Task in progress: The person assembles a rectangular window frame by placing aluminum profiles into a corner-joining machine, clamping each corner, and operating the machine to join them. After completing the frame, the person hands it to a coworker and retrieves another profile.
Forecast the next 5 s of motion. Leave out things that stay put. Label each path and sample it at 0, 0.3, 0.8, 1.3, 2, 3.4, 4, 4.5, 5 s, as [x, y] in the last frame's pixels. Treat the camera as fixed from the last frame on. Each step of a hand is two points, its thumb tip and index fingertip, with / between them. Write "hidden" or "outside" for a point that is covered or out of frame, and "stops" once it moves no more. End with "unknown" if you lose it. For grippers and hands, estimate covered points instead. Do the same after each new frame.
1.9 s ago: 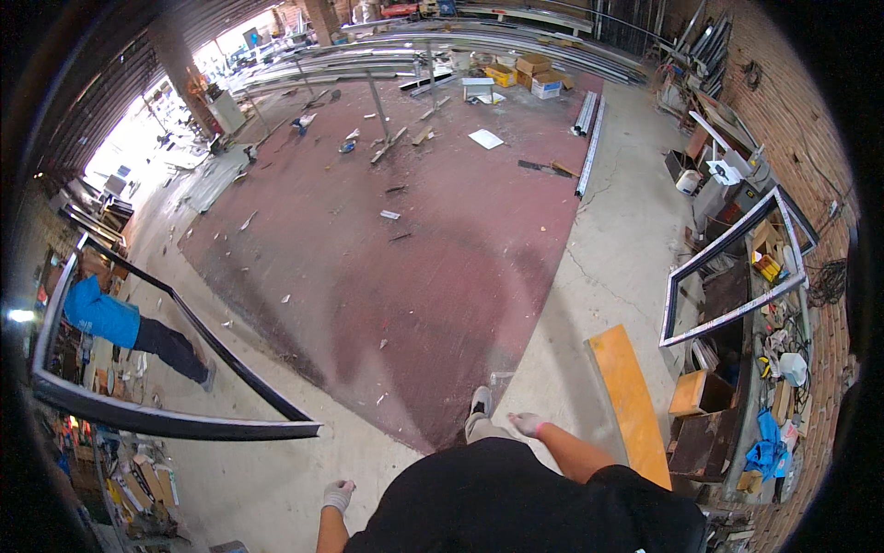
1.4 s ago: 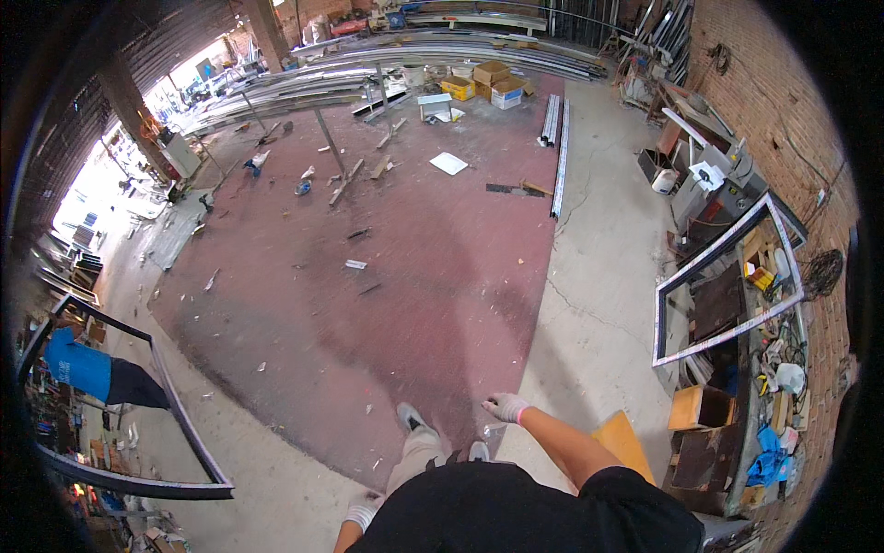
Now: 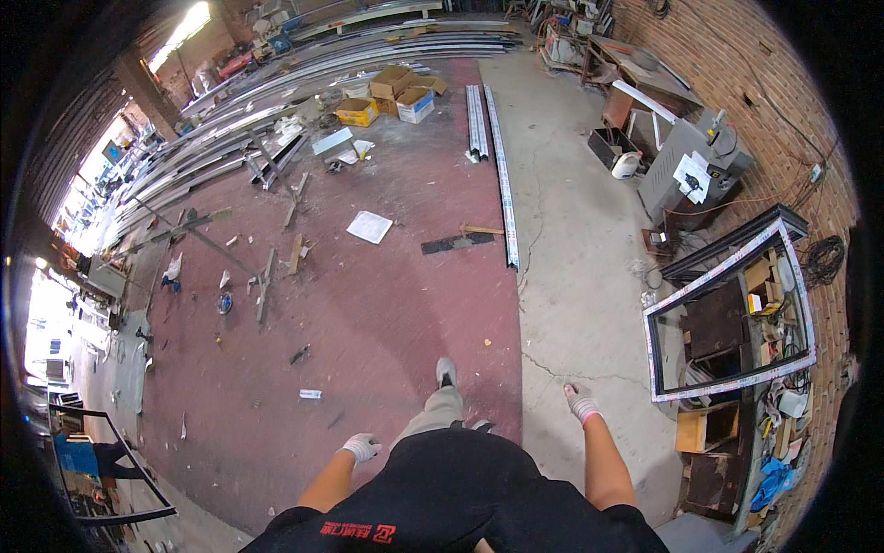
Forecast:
left hand: [381, 448]/[377, 448] [378, 394]/[375, 392] [452, 249]/[444, 248] [502, 273]/[497, 274] [535, 186]/[534, 186] [584, 118]/[580, 118] [582, 122]/[576, 124] [594, 123]/[587, 124] [591, 121]/[585, 121]
right hand: [565, 387]/[569, 388] [547, 415]/[551, 420] [556, 382]/[556, 387] [631, 335]/[630, 344] [615, 286]/[614, 295] unknown

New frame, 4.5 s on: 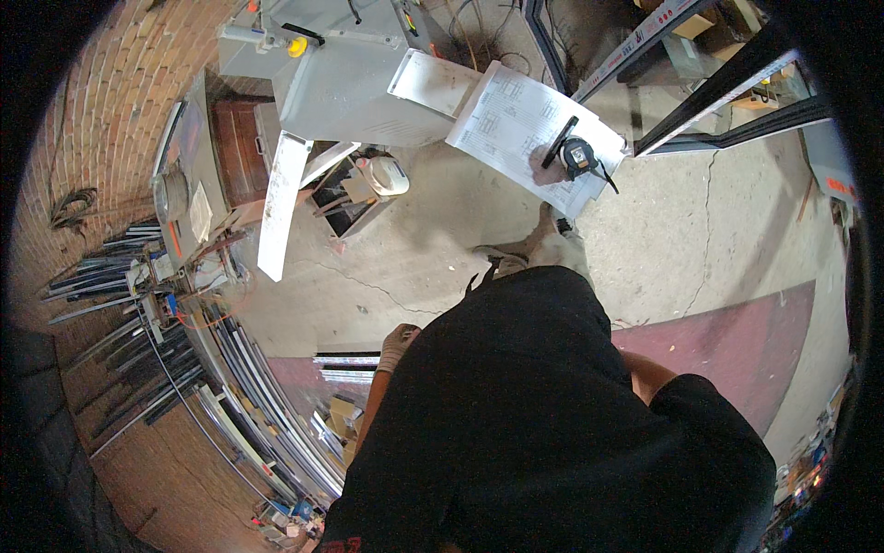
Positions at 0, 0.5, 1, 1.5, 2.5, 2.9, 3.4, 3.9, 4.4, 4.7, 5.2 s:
long aluminum profile with printed white film: [362, 359] [362, 359] [362, 359] [362, 359] [362, 359] [362, 359] [362, 359] [362, 359] [362, 359] [362, 359] [417, 349]
left hand: [417, 329]/[414, 330] [412, 332]/[406, 331] [412, 339]/[408, 338] [483, 378]/[478, 378] [475, 389]/[476, 393] [492, 405]/[494, 405] [496, 412]/[506, 410] [464, 389]/[474, 385] [422, 371]/[436, 361] [379, 368]/[398, 369] [372, 374]/[388, 378]

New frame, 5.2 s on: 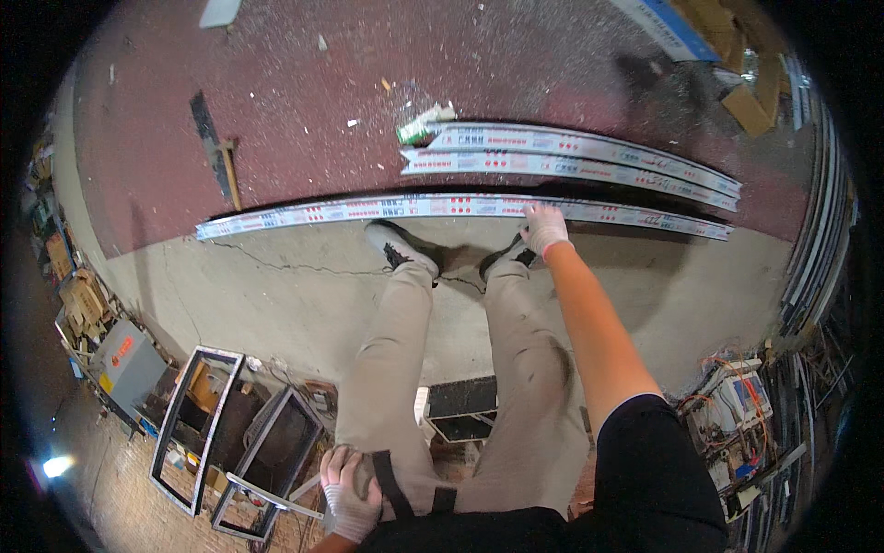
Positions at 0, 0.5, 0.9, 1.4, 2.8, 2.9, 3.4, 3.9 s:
long aluminum profile with printed white film: [477, 206] [448, 206] [417, 231] [315, 296] hidden hidden hidden hidden
left hand: [373, 483]/[357, 458] [385, 483]/[358, 466] [395, 472]/[374, 456] [328, 287]/[371, 265] unknown
right hand: [523, 235]/[530, 215] [501, 205]/[496, 192] [506, 260]/[505, 226] [448, 398]/[448, 317] unknown

